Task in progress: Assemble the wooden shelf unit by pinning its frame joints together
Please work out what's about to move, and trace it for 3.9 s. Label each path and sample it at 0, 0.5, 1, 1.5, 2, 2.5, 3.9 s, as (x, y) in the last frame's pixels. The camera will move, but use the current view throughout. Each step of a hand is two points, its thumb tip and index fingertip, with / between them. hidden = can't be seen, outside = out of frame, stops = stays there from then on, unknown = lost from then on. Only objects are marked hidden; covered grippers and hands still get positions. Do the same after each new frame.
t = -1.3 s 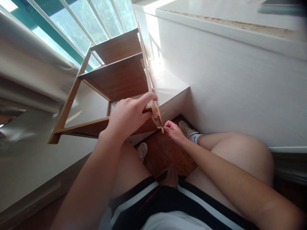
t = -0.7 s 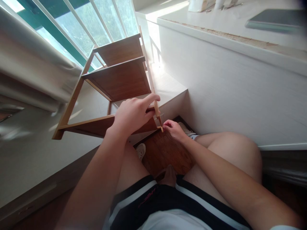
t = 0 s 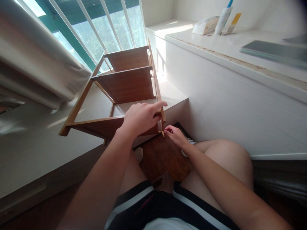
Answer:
wooden shelf unit: (121, 95) (121, 96) (120, 91) (124, 86) (130, 84) (130, 84) (123, 87)
left hand: (159, 116)/(164, 106) (159, 115)/(164, 105) (157, 114)/(164, 104) (156, 114)/(166, 101) (154, 114)/(165, 102) (153, 115)/(163, 98) (167, 120)/(162, 106)
right hand: (165, 131)/(165, 133) (165, 131)/(165, 134) (168, 126)/(170, 132) (173, 109)/(170, 112) (169, 109)/(170, 116) (166, 112)/(165, 115) (163, 113)/(162, 115)

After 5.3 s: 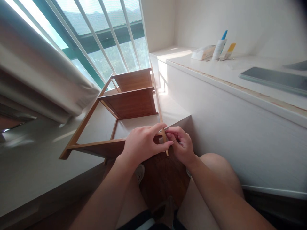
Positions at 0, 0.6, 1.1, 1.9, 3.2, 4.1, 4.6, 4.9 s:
left hand: (170, 142)/(166, 128) (172, 142)/(167, 126) (172, 142)/(167, 126) (174, 144)/(167, 127) (157, 135)/(168, 126) (157, 135)/(168, 126) (158, 135)/(168, 126) (160, 137)/(169, 125)
right hand: (168, 136)/(165, 133) (167, 131)/(169, 141) (168, 134)/(166, 134) (168, 135)/(166, 133) (169, 129)/(169, 135) (173, 130)/(172, 131) (172, 131)/(170, 131) (171, 129)/(173, 127)

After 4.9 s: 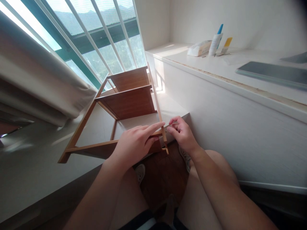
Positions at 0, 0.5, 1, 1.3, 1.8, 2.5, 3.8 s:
metal hex key: hidden hidden hidden hidden (169, 197) (173, 133) (172, 131)
left hand: (156, 137)/(165, 124) (144, 164)/(150, 158) (173, 189)/(174, 198) (174, 194)/(172, 200) (165, 198)/(164, 206) (123, 175)/(127, 170) (161, 131)/(162, 124)
right hand: (168, 128)/(170, 126) (173, 128)/(167, 131) (171, 187)/(165, 169) (172, 196)/(166, 176) (173, 202)/(175, 203) (183, 136)/(177, 134) (182, 133)/(177, 133)

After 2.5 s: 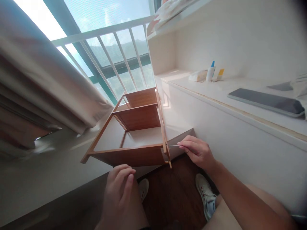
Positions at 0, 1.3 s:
left hand: (130, 178)/(134, 174) (164, 144)/(165, 137)

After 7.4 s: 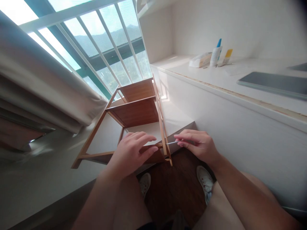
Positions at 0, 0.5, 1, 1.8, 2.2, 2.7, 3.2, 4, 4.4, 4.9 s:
metal hex key: (172, 142) (174, 142) (174, 141) (174, 142) (174, 142) (175, 142) (178, 137) (174, 143) stops
left hand: (156, 148)/(156, 143) (160, 149)/(166, 134) (161, 148)/(166, 137) stops
right hand: (179, 144)/(174, 138) (179, 144)/(176, 142) (180, 142)/(176, 140) (180, 142)/(176, 139) (179, 141)/(177, 140) (179, 143)/(180, 142) (185, 140)/(186, 138) (183, 145)/(180, 145) (183, 145)/(180, 145) (181, 143)/(177, 142)

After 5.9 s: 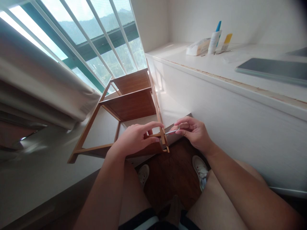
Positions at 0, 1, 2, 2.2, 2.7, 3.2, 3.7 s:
right hand: (176, 132)/(175, 126) (175, 132)/(178, 131) (176, 125)/(180, 135) (177, 126)/(178, 128) (178, 130)/(179, 131) (179, 129)/(182, 126) (177, 131)/(180, 131)

